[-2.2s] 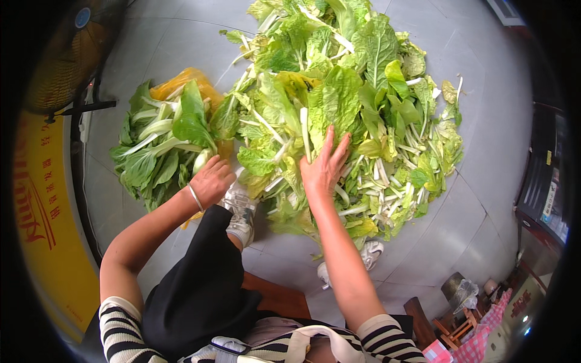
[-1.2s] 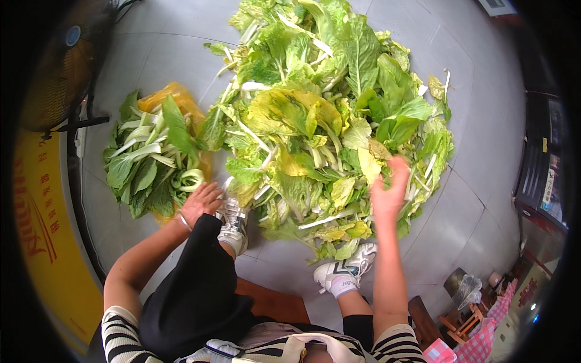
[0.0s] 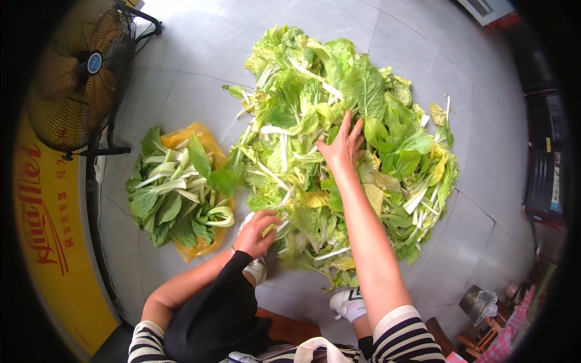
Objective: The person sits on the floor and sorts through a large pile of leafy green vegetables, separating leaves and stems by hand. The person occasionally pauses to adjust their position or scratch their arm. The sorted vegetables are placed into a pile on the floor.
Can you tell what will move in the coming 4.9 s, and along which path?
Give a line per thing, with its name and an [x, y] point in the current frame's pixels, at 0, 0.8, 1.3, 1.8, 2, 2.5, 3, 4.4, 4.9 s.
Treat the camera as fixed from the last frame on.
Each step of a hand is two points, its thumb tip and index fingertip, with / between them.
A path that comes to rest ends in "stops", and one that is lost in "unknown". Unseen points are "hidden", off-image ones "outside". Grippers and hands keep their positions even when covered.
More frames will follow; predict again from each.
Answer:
large pile of leafy greens: [340, 154] [343, 159] [348, 159] [348, 158] [348, 161] [357, 159] [350, 160] [341, 161] [341, 161]
bunch of green leaves with white stalks: hidden hidden hidden hidden hidden hidden hidden [370, 198] [301, 217]
left hand: [273, 233]/[278, 224] [272, 236]/[277, 232] [265, 235]/[268, 230] [264, 237]/[266, 232] [266, 238]/[269, 233] [266, 235]/[269, 231] [265, 233]/[268, 230] [272, 209]/[278, 212] [306, 200]/[312, 194]
right hand: [322, 146]/[350, 113] [436, 167]/[453, 165] [357, 137]/[378, 107] [411, 144]/[426, 136] [443, 173]/[440, 166] [392, 151]/[402, 135] [388, 213]/[400, 190] [377, 203]/[380, 191] [382, 187]/[384, 176]

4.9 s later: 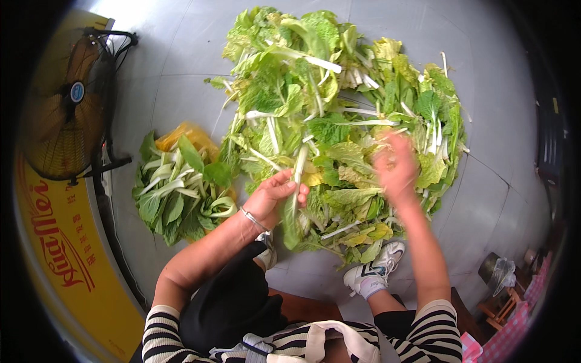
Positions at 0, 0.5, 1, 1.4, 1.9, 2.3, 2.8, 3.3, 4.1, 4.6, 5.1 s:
bunch of green leaves with white stalks: [294, 200] [286, 201] [282, 220] [276, 224] [276, 229] [284, 237] [279, 241] [275, 227] [285, 201] [291, 216] [302, 228]
left hand: [297, 182]/[304, 175] [290, 183]/[295, 189] [291, 183]/[298, 176] [289, 197]/[295, 186] [287, 194]/[294, 189] [288, 188]/[293, 192] [308, 195]/[311, 191] [312, 211]/[320, 200] [293, 189]/[298, 193] [273, 188]/[281, 181] [297, 189]/[312, 182]
right hand: [379, 159]/[378, 147] [435, 122]/[448, 113] [305, 220]/[296, 217] [400, 102]/[417, 96] [422, 139]/[420, 132] [437, 181]/[441, 171] [294, 264]/[283, 259] [340, 200]/[336, 194] [344, 186]/[348, 198] [405, 143]/[408, 134] [353, 212]/[357, 215]

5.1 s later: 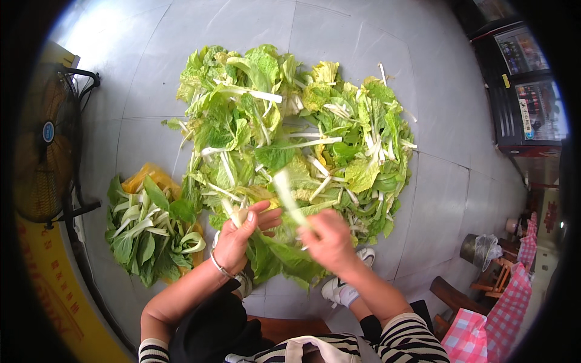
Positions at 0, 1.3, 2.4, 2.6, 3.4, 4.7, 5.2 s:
left hand: [253, 212]/[267, 204] [254, 218]/[253, 223] [253, 223]/[251, 213] [255, 224]/[252, 214] [252, 228]/[249, 223] [261, 231]/[254, 226] [258, 230]/[255, 227]
right hand: [309, 225]/[313, 227] [348, 155]/[348, 153] [345, 134]/[362, 112] [397, 131]/[395, 123] [345, 138]/[349, 116] [357, 162]/[362, 154] [347, 174]/[350, 169]

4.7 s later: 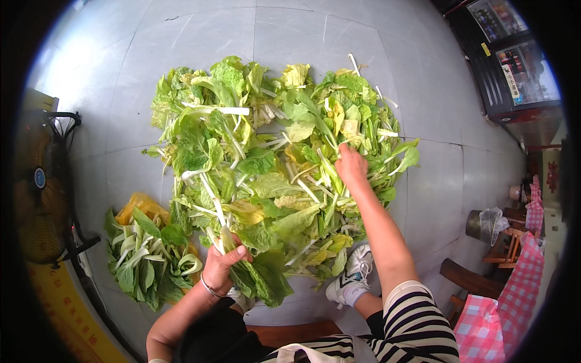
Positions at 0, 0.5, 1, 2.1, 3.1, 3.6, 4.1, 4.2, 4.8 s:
bunch of green leaves with white stalks: [250, 265] [248, 267] [239, 249] [229, 267] [222, 262] [210, 255] [213, 258] [214, 256] [220, 259]
left hand: [244, 247]/[239, 243] [242, 246]/[240, 243] [255, 252]/[248, 239] [207, 260]/[213, 245] [240, 264]/[221, 254] [204, 248]/[188, 235] [200, 248]/[198, 241] [201, 246]/[196, 238] [202, 247]/[206, 244]
right hand: [340, 160]/[344, 151] [329, 174]/[332, 169] [261, 239]/[260, 232] [346, 171]/[354, 161] [248, 234]/[245, 234] [283, 168]/[276, 150] [335, 151]/[351, 125] [340, 158]/[354, 130] [386, 157]/[399, 146]

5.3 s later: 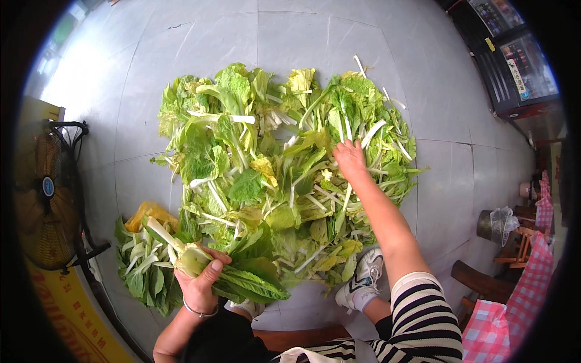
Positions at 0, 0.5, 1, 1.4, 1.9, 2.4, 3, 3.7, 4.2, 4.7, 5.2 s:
bunch of green leaves with white stalks: [227, 270] [223, 274] [172, 304] outside [387, 332] outside outside [374, 335] [373, 343] outside outside
left hand: [222, 261]/[211, 250] [218, 264]/[211, 254] [127, 298]/[114, 274] outside [417, 348]/[406, 325] outside outside [353, 327]/[365, 315] [371, 332]/[391, 318] outside unknown
right hand: [346, 160]/[339, 153] [361, 168]/[358, 158] [474, 193]/[476, 174] outside [400, 329]/[421, 309] [393, 352]/[428, 337] [422, 345]/[436, 332] [403, 349]/[416, 345] [410, 347]/[417, 347] [471, 272]/[485, 248] [476, 257]/[485, 239]

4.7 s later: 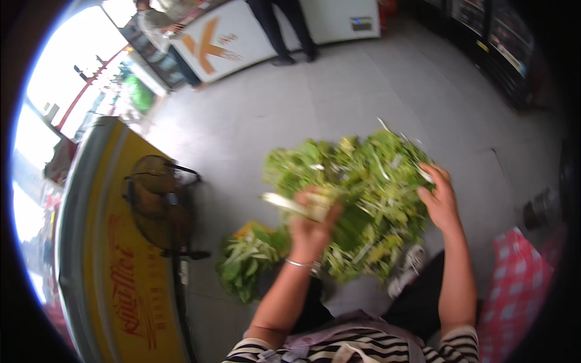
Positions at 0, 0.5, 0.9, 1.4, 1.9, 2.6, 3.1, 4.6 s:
bunch of green leaves with white stalks: [331, 213] [292, 204] [296, 202] [306, 194] [315, 201] [316, 206] [312, 209] [324, 208]
large veined green leaf: hidden hidden [351, 194] [361, 173] [368, 187] [382, 224] [422, 169] [307, 168]
left hand: [330, 204]/[317, 192] [267, 187]/[258, 184] [250, 189]/[256, 185] [246, 191]/[255, 182] [258, 189]/[265, 184] [265, 186]/[274, 184] [275, 186]/[279, 185] [294, 188]/[292, 183]
right hand: [427, 187]/[427, 171] [433, 182]/[432, 170] [434, 177]/[431, 173] [431, 180]/[427, 176] [392, 207]/[393, 189] [411, 203]/[402, 205] [414, 190]/[414, 205] [369, 224]/[370, 213]

